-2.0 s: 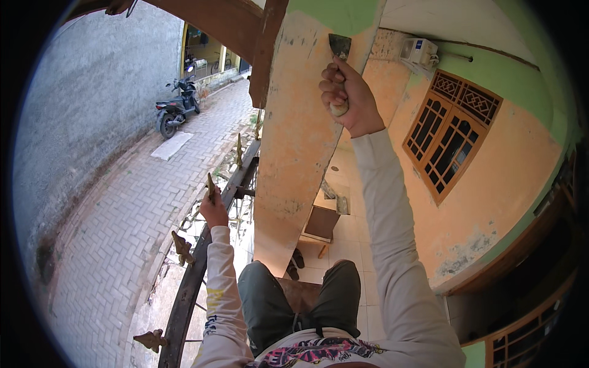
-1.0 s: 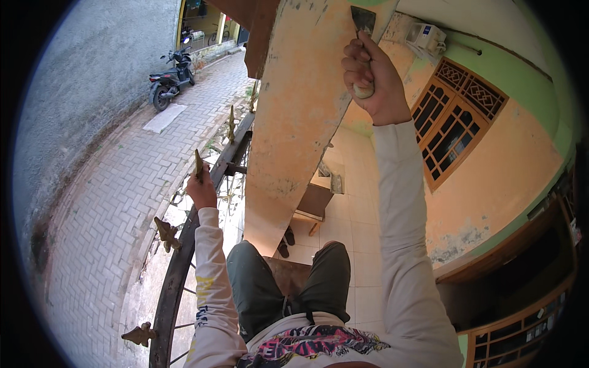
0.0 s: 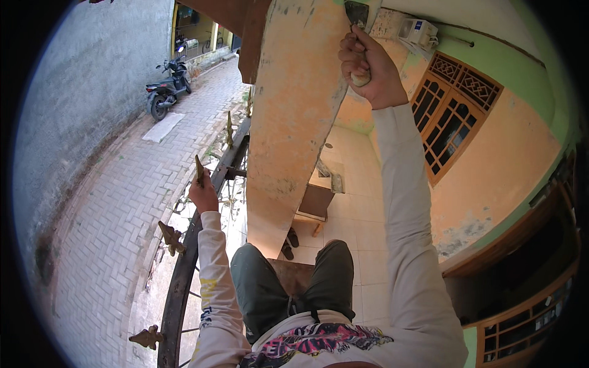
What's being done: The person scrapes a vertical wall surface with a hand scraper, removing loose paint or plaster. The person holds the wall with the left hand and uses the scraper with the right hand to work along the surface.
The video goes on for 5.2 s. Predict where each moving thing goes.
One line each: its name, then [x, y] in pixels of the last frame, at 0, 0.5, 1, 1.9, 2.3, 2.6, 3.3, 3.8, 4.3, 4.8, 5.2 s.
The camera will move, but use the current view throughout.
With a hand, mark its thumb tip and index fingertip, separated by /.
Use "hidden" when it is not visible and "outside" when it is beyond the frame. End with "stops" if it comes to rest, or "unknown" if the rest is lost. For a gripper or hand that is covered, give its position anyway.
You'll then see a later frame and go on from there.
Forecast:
metal hand scraper: [357, 29] [411, 38] [318, 228] [296, 246] [296, 247] [296, 246] [296, 246] [296, 246] [296, 246] [356, 158] [361, 29]
left hand: [205, 168]/[208, 173] [203, 169]/[206, 174] [199, 171]/[202, 175] [192, 171]/[196, 175] [193, 171]/[197, 175] [194, 171]/[198, 175] [193, 171]/[198, 175] [193, 171]/[198, 175] [193, 172]/[197, 176] [197, 171]/[201, 175] [199, 170]/[202, 173]
right hand: [354, 28]/[358, 43] [408, 39]/[405, 52] [311, 230]/[312, 233] [293, 252]/[294, 252] [293, 253]/[294, 252] [292, 252]/[293, 252] [292, 252]/[294, 252] [292, 253]/[293, 252] [292, 254]/[293, 252] [348, 178]/[355, 162] [363, 58]/[363, 36]

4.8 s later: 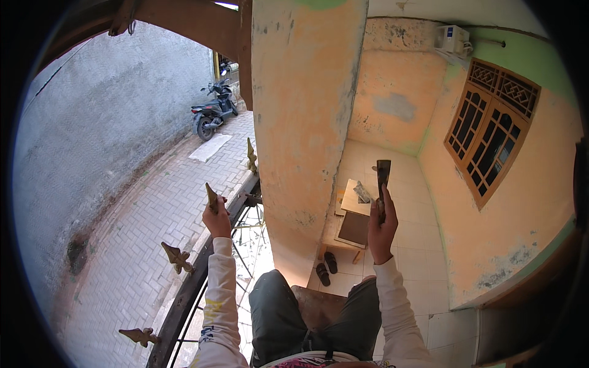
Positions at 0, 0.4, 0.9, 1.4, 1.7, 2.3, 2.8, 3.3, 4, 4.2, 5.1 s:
metal hand scraper: [382, 186] [350, 31] [360, 29] [361, 29] [362, 29] [348, 23] [347, 27] [343, 28] [334, 30] [333, 29] [325, 30]
right hand: [373, 208]/[381, 190] [361, 66]/[356, 40] [370, 53]/[361, 34] [372, 57]/[365, 36] [370, 54]/[364, 35] [359, 58]/[354, 34] [355, 58]/[351, 34] [350, 52]/[347, 34] [336, 55]/[338, 36] [333, 53]/[336, 33] [322, 58]/[328, 34]

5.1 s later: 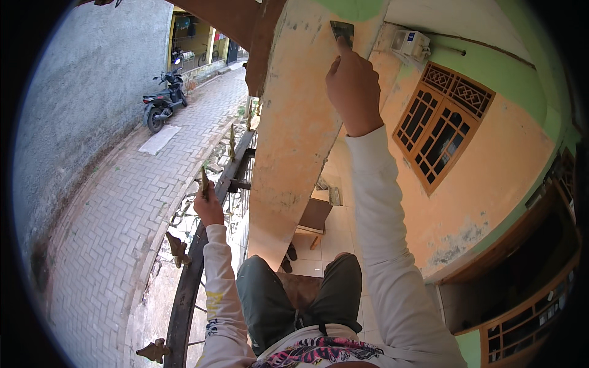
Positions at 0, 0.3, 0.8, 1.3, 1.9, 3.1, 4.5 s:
metal hand scraper: [343, 40] [346, 40] [356, 41] [363, 40] [375, 42] [374, 37] [355, 39]
right hand: [337, 63]/[343, 43] [342, 61]/[344, 45] [353, 62]/[354, 44] [367, 61]/[364, 43] [376, 61]/[373, 42] [383, 61]/[375, 42] [356, 64]/[354, 42]

